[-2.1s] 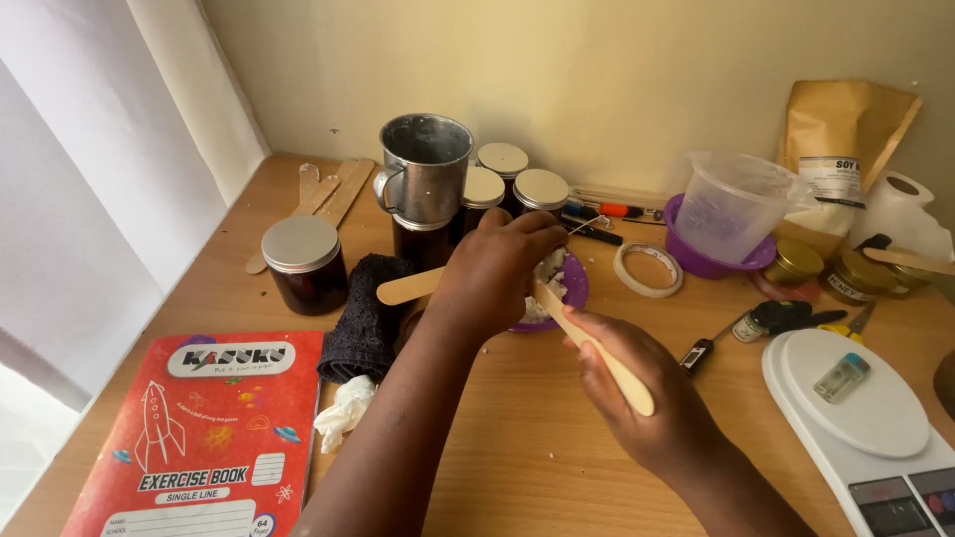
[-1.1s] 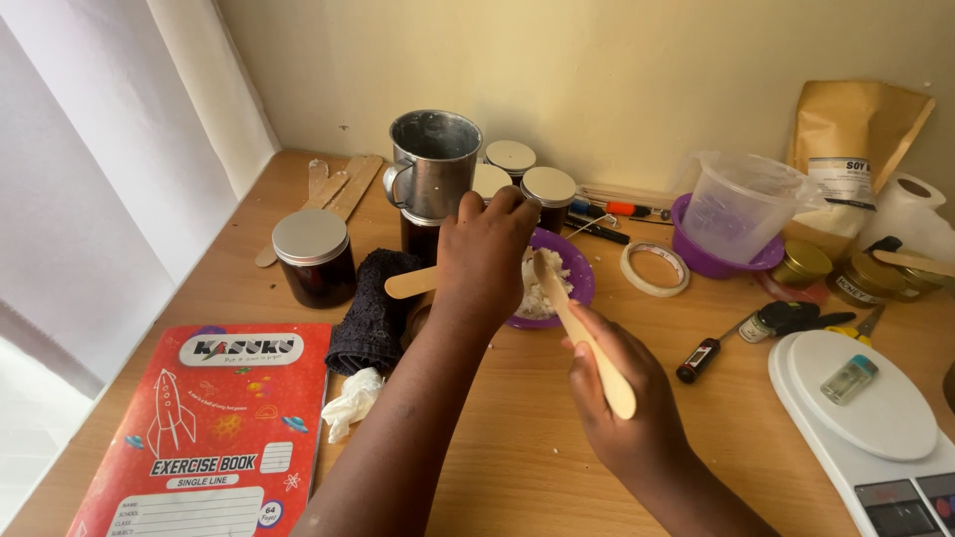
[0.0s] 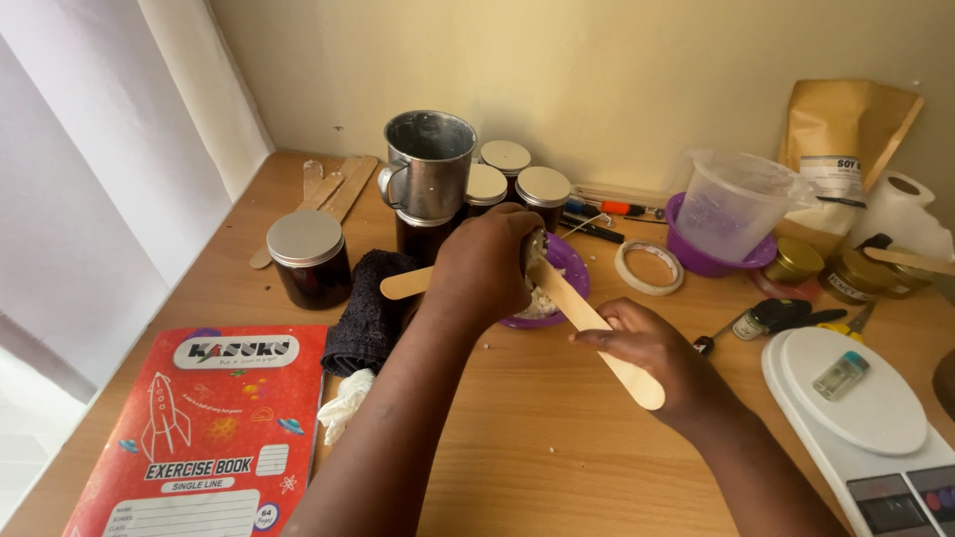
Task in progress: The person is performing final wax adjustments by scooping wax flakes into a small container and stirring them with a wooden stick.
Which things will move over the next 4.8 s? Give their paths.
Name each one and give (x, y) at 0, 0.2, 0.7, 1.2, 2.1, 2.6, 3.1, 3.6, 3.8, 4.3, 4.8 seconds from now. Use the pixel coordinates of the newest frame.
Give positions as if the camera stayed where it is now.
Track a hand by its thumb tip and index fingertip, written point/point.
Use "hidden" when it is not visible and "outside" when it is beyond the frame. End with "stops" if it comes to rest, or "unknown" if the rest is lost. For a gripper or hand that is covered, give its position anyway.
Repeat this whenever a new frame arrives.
wide pale wooden stick: (592, 328) (588, 321) (624, 301) (611, 318) (622, 310) (629, 303) (603, 335) (601, 332) (575, 342) (583, 325) (627, 301)
small round tin with wax residue: (525, 257) (531, 250) (543, 244) (531, 248) (498, 248) (510, 244) (517, 248) (524, 251) (526, 253) (527, 246) (507, 211)
left hand: (516, 279)/(543, 231) (525, 279)/(545, 228) (522, 271)/(560, 214) (524, 273)/(548, 218) (489, 286)/(510, 224) (495, 256)/(528, 210) (531, 269)/(568, 245) (501, 261)/(540, 224) (513, 265)/(544, 220) (511, 266)/(531, 215) (502, 242)/(507, 181)
right hand: (596, 351)/(571, 332) (572, 355)/(563, 308) (649, 291)/(604, 282) (603, 312)/(587, 297) (609, 317)/(600, 307) (653, 301)/(619, 283) (599, 334)/(578, 306) (597, 339)/(582, 311) (572, 358)/(554, 316) (576, 350)/(569, 304) (653, 302)/(623, 275)

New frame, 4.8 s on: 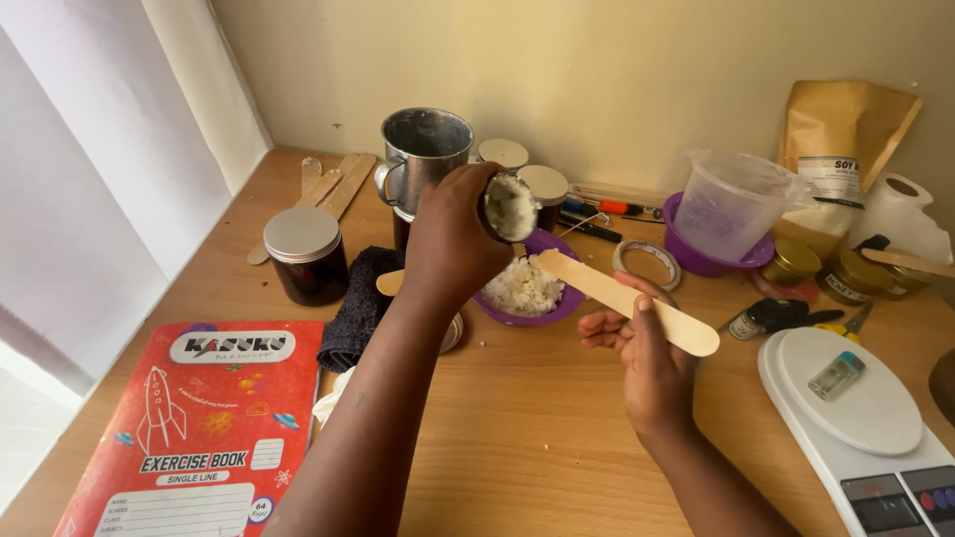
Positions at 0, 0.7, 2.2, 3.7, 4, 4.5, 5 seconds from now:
wide pale wooden stick: (624, 300) (562, 331) (553, 334) (557, 337) (573, 328) (585, 323) (586, 326)
wide tan wooden stick: (392, 282) (392, 282) (392, 282) (451, 254) (452, 246) (487, 273) (497, 288)
small round tin with wax residue: (504, 209) (524, 372) stops
left hand: (499, 240)/(504, 178) (539, 415)/(510, 348) (538, 438)/(493, 336) (406, 270)/(417, 264) (408, 266)/(413, 258) (452, 304)/(447, 301) (470, 334)/(444, 304)
right hand: (649, 300)/(620, 274) (560, 360)/(570, 293) (604, 248)/(591, 230) (544, 362)/(579, 315) (575, 358)/(596, 313) (588, 357)/(591, 324) (590, 356)/(588, 323)

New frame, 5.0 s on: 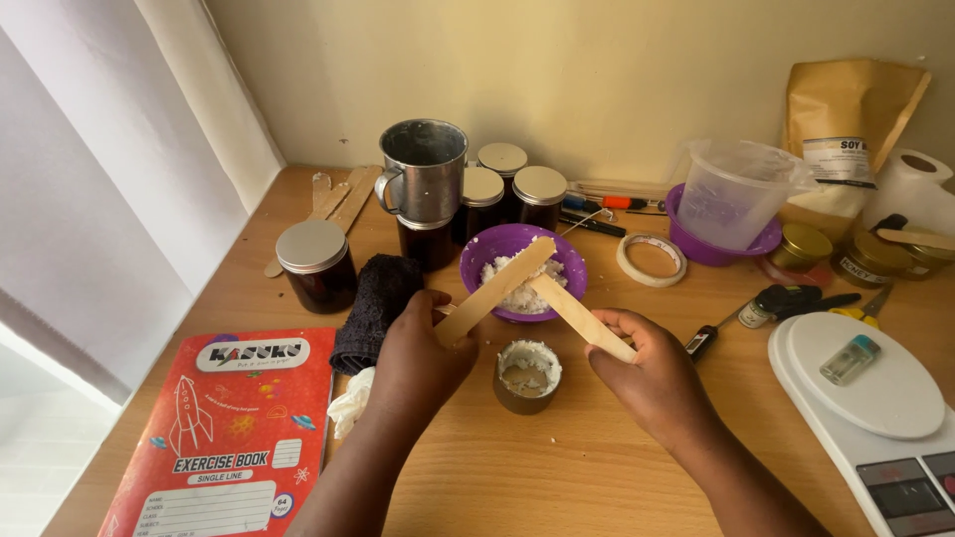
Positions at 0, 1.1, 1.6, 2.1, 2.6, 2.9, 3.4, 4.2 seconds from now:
wide pale wooden stick: (586, 321) (594, 317) (592, 314) (590, 313) (590, 312) (591, 310) (597, 304) (592, 300)
left hand: (473, 334)/(447, 306) (481, 327)/(487, 319) (469, 323)/(469, 339) (462, 323)/(464, 340) (460, 323)/(463, 341) (462, 320)/(461, 339) (471, 320)/(476, 313) (449, 325)/(463, 315)
right hand: (591, 350)/(590, 318) (609, 331)/(597, 316) (618, 331)/(606, 317) (619, 333)/(601, 321) (624, 334)/(610, 324) (627, 332)/(610, 320) (626, 329)/(613, 313) (628, 331)/(617, 312)

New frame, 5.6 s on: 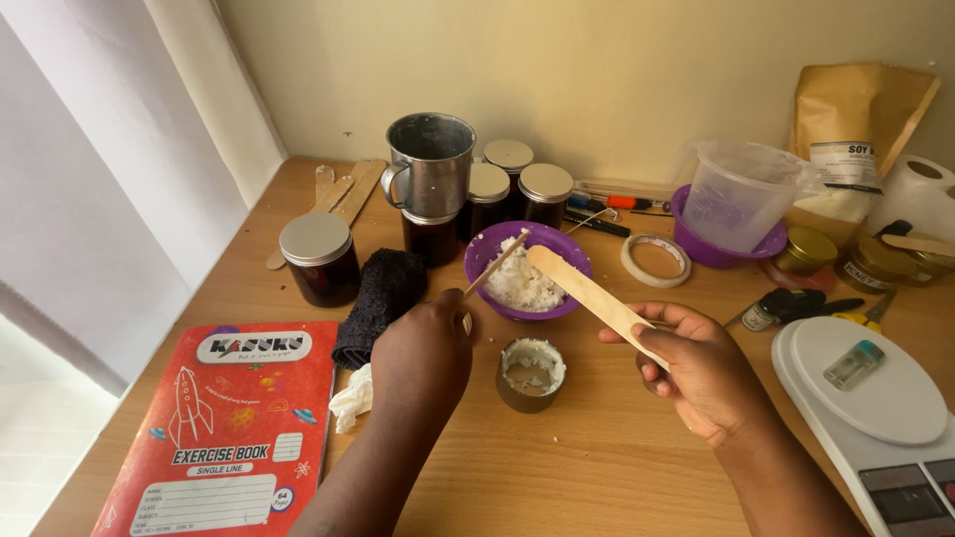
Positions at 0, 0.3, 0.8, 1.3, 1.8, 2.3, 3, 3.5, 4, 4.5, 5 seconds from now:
wide pale wooden stick: (595, 300) (589, 287) (604, 292) (612, 286) (605, 291) (603, 294) (602, 300) (601, 298) (607, 296) (596, 297) (607, 282)
wide tan wooden stick: (486, 273) (489, 261) (532, 284) (541, 294) (528, 286) (507, 277) (526, 290) (514, 272) (550, 297) (498, 272) (557, 285)
left hand: (450, 318)/(462, 313) (457, 307)/(463, 301) (488, 325)/(501, 315) (491, 328)/(511, 323) (476, 321)/(495, 312) (464, 314)/(477, 310) (483, 328)/(496, 317) (474, 313)/(483, 300) (496, 342)/(514, 332) (461, 314)/(470, 309) (504, 333)/(518, 323)
right hand: (634, 332)/(623, 311) (634, 306)/(621, 303) (619, 321)/(617, 299) (625, 325)/(632, 295) (619, 329)/(623, 300) (617, 337)/(617, 310) (616, 336)/(614, 312) (614, 337)/(614, 314) (619, 336)/(621, 311) (616, 334)/(616, 308) (640, 312)/(623, 338)

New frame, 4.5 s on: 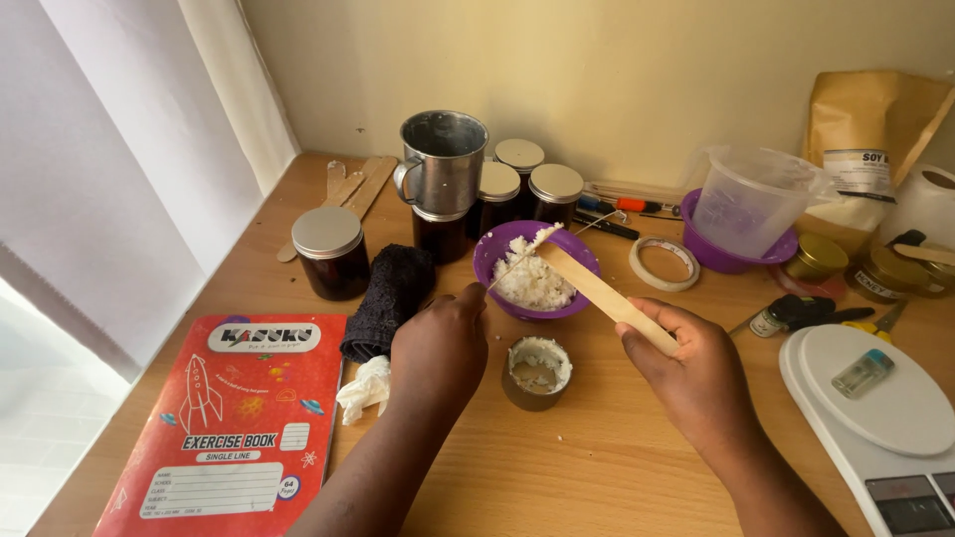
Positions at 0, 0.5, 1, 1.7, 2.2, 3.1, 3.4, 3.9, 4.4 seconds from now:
wide pale wooden stick: (604, 297) (616, 282) (600, 283) (604, 295) (607, 298) (587, 296) (566, 298) (589, 291) (565, 296)
wide tan wooden stick: (507, 270) (566, 284) (505, 264) (513, 267) (516, 278) (492, 282) (493, 282) (499, 289) (493, 283)
left hand: (469, 311)/(479, 306) (512, 330)/(526, 321) (471, 310)/(481, 298) (478, 310)/(485, 298) (478, 316)/(487, 307) (491, 297)/(449, 318) (493, 299)/(446, 322) (496, 304)/(453, 313) (492, 303)/(447, 308)
right hand: (624, 335)/(624, 309) (649, 313)/(631, 339) (645, 319)/(630, 347) (632, 332)/(622, 306) (629, 332)/(625, 304) (613, 330)/(602, 302) (602, 332)/(589, 309) (615, 318)/(601, 303) (595, 334)/(581, 315)

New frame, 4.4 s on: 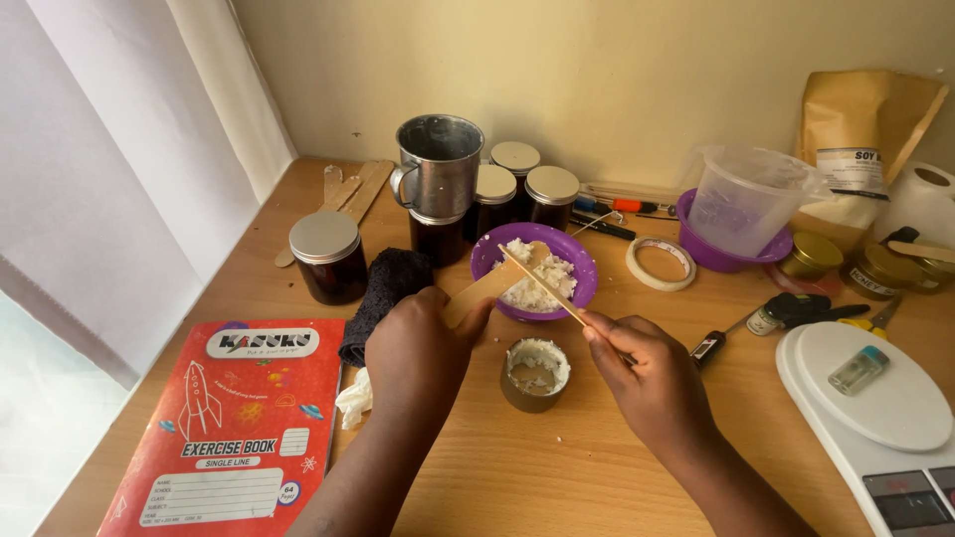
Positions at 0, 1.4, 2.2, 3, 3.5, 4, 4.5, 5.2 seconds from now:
wide pale wooden stick: (561, 298) (598, 281) (585, 299) (590, 301) (591, 303) (604, 283) (602, 277) (676, 294)
wide tan wooden stick: (489, 286) (503, 283) (495, 291) (524, 298) (487, 282) (483, 280) (483, 277) (479, 284)
left hand: (489, 306)/(444, 311) (491, 307)/(452, 307) (479, 313)/(486, 302) (502, 318)/(500, 318) (459, 315)/(465, 334) (474, 309)/(446, 277) (466, 301)/(437, 264) (542, 412)/(510, 364)
right hand: (592, 335)/(577, 317) (624, 313)/(615, 293) (619, 323)/(604, 306) (615, 333)/(607, 312) (614, 341)/(610, 311) (636, 317)/(633, 311) (628, 330)/(634, 287) (694, 355)/(695, 317)

